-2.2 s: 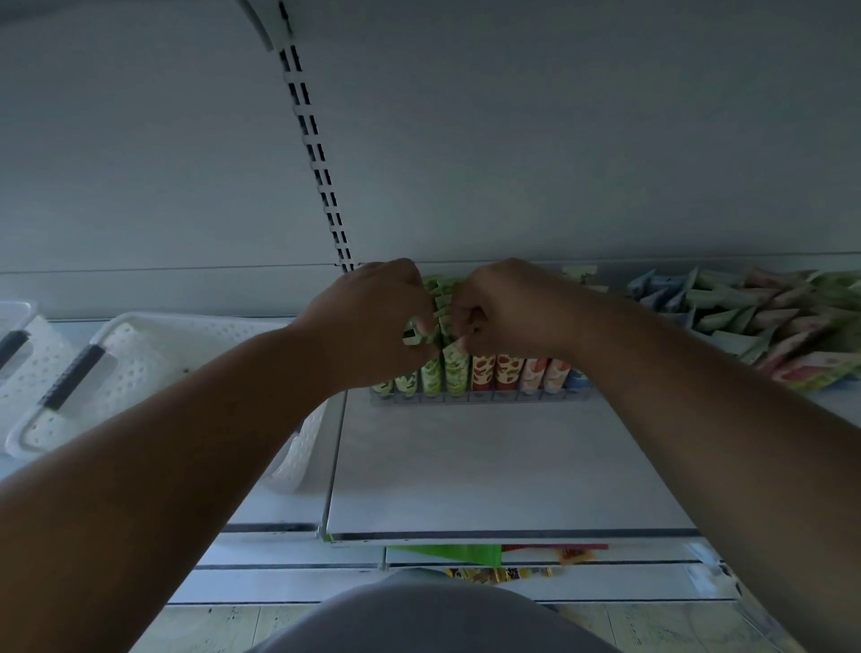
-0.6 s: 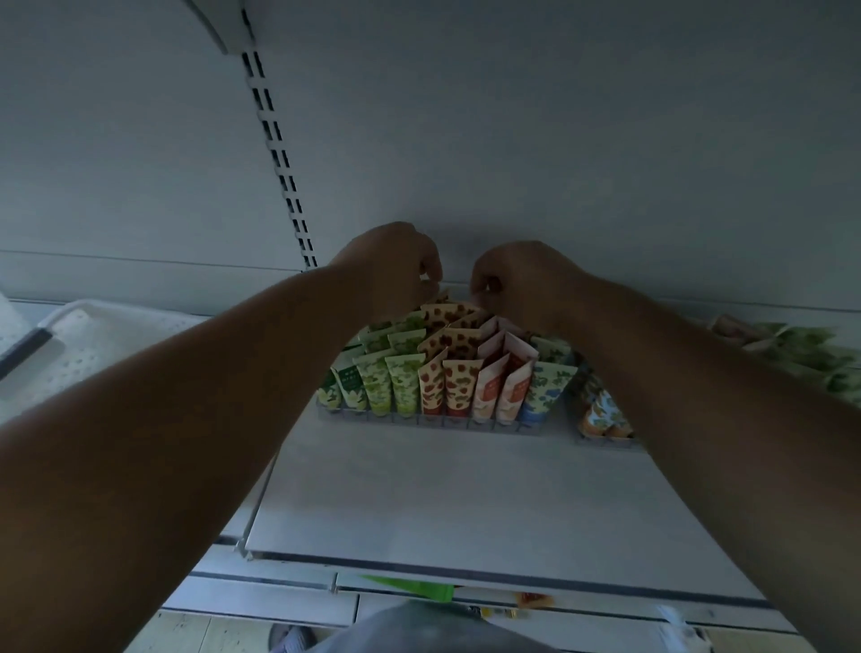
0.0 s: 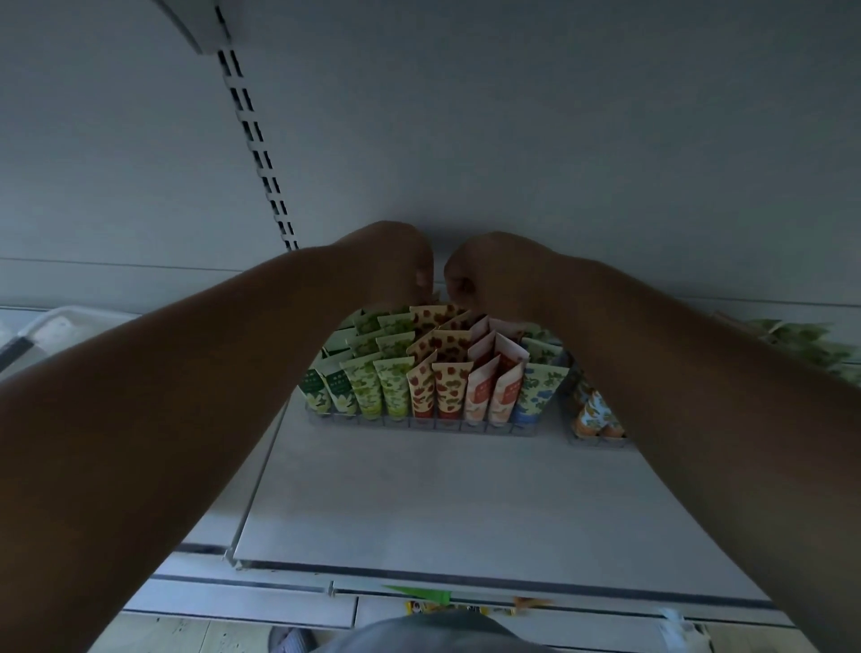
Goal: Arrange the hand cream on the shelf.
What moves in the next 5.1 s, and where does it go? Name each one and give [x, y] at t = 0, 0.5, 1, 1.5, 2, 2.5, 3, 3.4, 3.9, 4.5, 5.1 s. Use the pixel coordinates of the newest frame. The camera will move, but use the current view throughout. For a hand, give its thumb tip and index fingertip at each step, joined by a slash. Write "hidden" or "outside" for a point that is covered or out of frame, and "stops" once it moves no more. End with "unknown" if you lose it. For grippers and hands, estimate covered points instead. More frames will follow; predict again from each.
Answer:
left hand: [426, 286]/[424, 295] [422, 283]/[429, 291] [430, 281]/[425, 278] [410, 301]/[410, 302] [404, 306]/[404, 307] [424, 307]/[424, 306] [424, 305]/[419, 306] [433, 311]/[418, 308] [433, 309]/[419, 303] [424, 329]/[427, 332] [436, 352]/[431, 340]
right hand: [477, 294]/[468, 304] [464, 292]/[461, 301] [463, 296]/[457, 298] [445, 305]/[444, 305] [443, 307]/[434, 306] [460, 292]/[462, 291] [458, 298]/[464, 298] [465, 313]/[460, 310] [462, 313]/[467, 311] [459, 335]/[453, 332] [453, 355]/[456, 348]

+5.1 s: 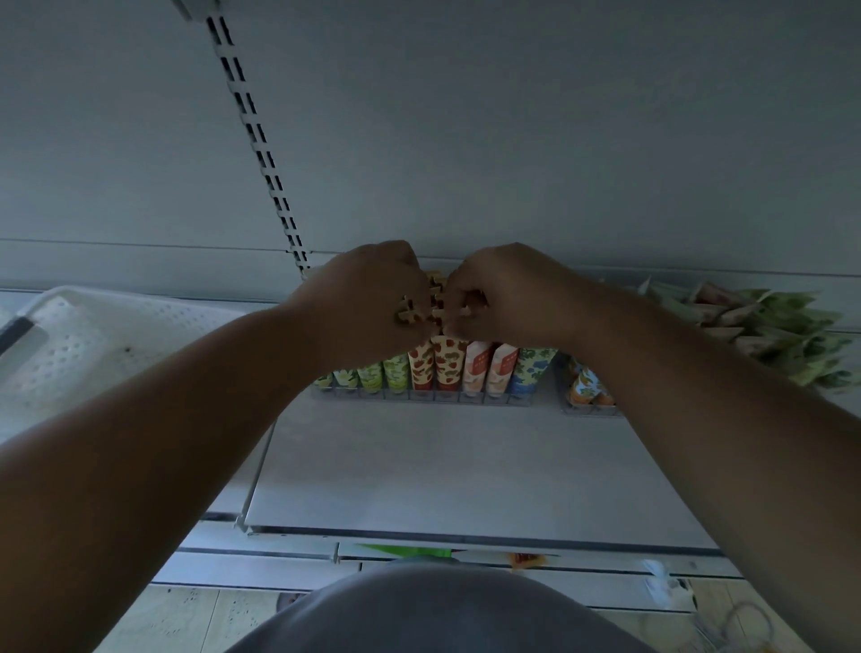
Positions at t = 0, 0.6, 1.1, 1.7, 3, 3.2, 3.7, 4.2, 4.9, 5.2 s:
left hand: [435, 325]/[430, 313] [425, 332]/[424, 331] [441, 305]/[444, 302] [476, 265]/[476, 261] [477, 289]/[475, 285] [488, 289]/[483, 284] [479, 283]/[478, 281] [473, 258]/[472, 259] [463, 276]/[468, 263] [454, 288]/[456, 281]
right hand: [451, 327]/[454, 320] [450, 338]/[453, 334] [492, 283]/[494, 280] [512, 265]/[507, 266] [512, 296]/[512, 296] [517, 292]/[512, 294] [512, 294]/[514, 294] [505, 271]/[504, 274] [500, 276]/[499, 270] [487, 281]/[483, 279]

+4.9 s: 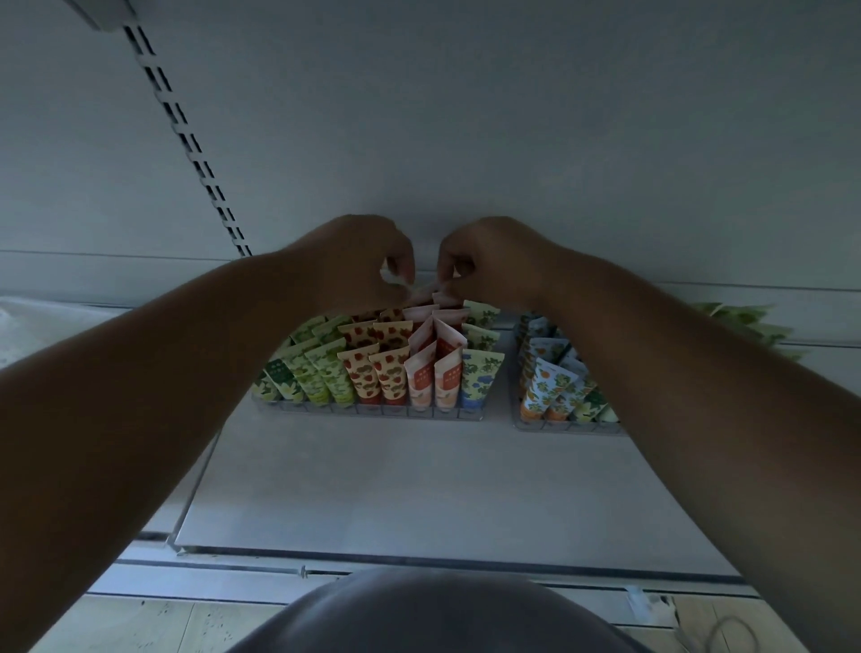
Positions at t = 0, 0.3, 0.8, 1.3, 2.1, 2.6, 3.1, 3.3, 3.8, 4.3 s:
left hand: [406, 289]/[412, 275] [398, 301]/[402, 294] [390, 297]/[395, 287] [430, 327]/[426, 323] [396, 342]/[399, 335] [402, 347]/[413, 335] [418, 351]/[419, 343] [414, 345]/[417, 340] [447, 289]/[449, 288] [454, 280]/[456, 279]
right hand: [446, 289]/[444, 283] [431, 294]/[428, 292] [432, 304]/[441, 303] [453, 327]/[455, 325] [438, 335]/[434, 328] [432, 345]/[436, 346] [456, 357]/[459, 351] [451, 353]/[455, 350] [500, 282]/[499, 279] [489, 280]/[487, 275]

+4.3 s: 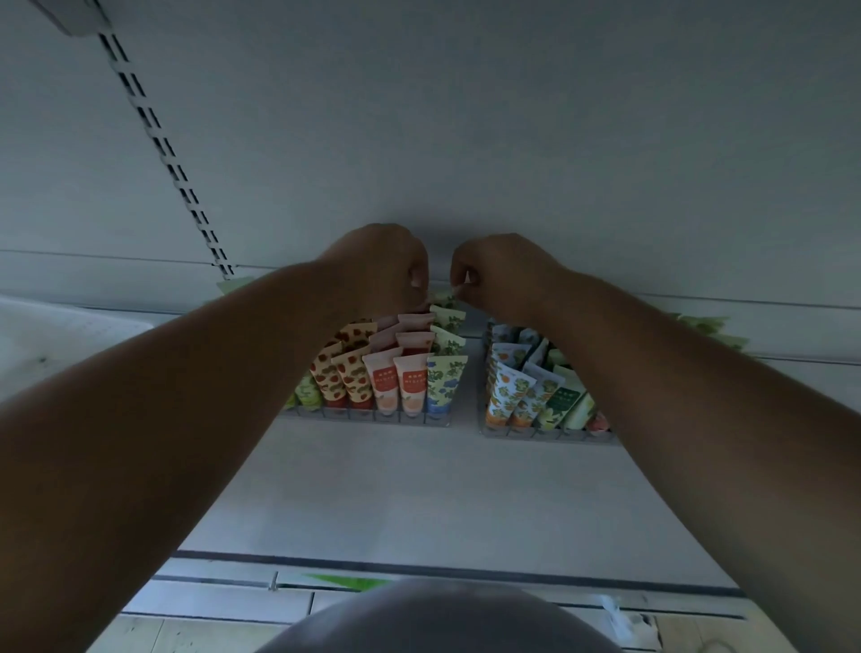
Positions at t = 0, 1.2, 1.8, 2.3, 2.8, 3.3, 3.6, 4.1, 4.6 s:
left hand: [421, 286]/[424, 285] [415, 304]/[413, 304] [401, 321]/[402, 314] [405, 322]/[409, 316] [412, 325]/[407, 318] [383, 355]/[388, 348] [386, 355]/[388, 341] [364, 391]/[367, 379] [509, 384]/[509, 373]
right hand: [456, 287]/[455, 282] [460, 309]/[466, 314] [453, 329]/[461, 329] [466, 327]/[464, 331] [461, 334]/[459, 336] [446, 361]/[446, 356] [441, 356]/[446, 345] [427, 338]/[434, 325] [590, 346]/[597, 336]

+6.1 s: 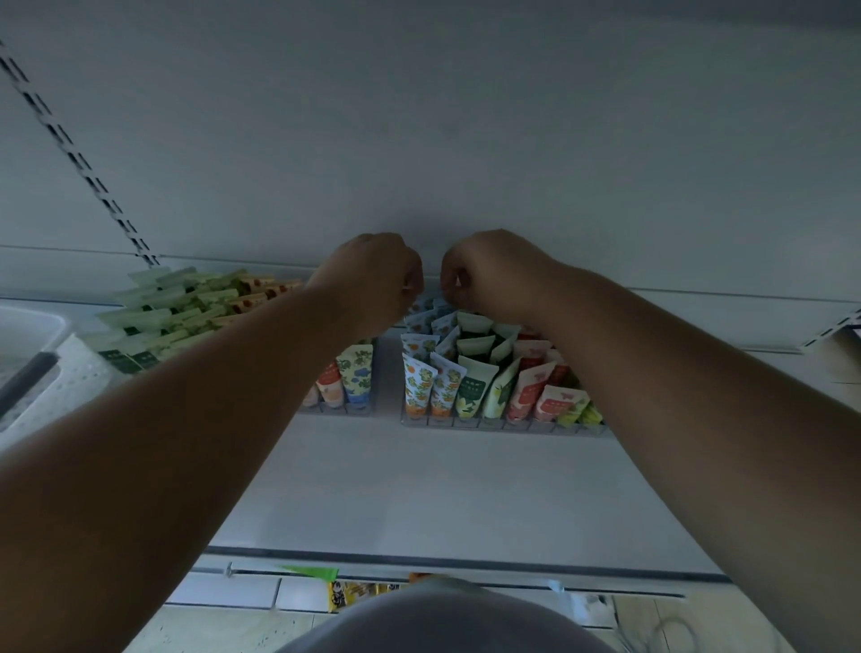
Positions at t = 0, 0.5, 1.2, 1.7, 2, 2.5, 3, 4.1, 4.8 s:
left hand: [409, 285]/[419, 284] [422, 308]/[424, 303] [421, 330]/[417, 332] [424, 354]/[423, 348] [410, 366]/[405, 365] [427, 355]/[418, 354] [453, 281]/[455, 276] [478, 303]/[477, 303] [472, 305]/[466, 312]
right hand: [450, 289]/[446, 293] [457, 308]/[456, 308] [452, 330]/[453, 329] [448, 354]/[448, 346] [459, 358]/[448, 354] [455, 335]/[460, 325] [494, 284]/[484, 274] [502, 316]/[507, 315] [504, 315]/[493, 310]

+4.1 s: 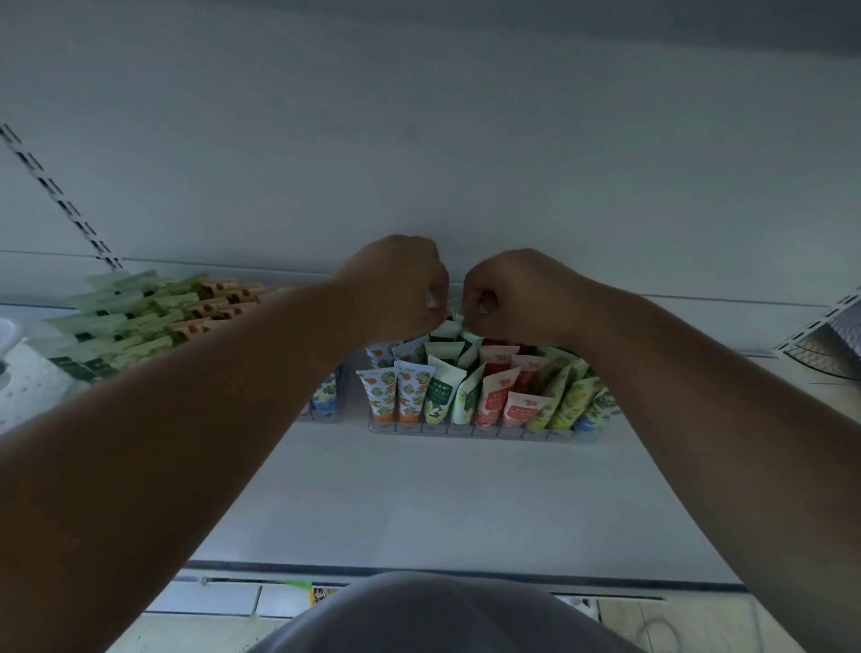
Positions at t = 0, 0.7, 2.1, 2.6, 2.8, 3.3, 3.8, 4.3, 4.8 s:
left hand: [444, 308]/[444, 307] [438, 310]/[433, 316] [471, 312]/[468, 313] [445, 317]/[443, 317] [441, 318]/[439, 319] [445, 317]/[441, 313] [442, 332]/[430, 339] [446, 366]/[448, 356] [445, 360]/[443, 362]
right hand: [469, 321]/[472, 319] [471, 320]/[461, 314] [504, 322]/[502, 320] [478, 313]/[473, 312] [478, 316]/[476, 321] [476, 316]/[467, 318] [480, 343]/[478, 342] [483, 361]/[473, 358] [481, 368]/[487, 368]

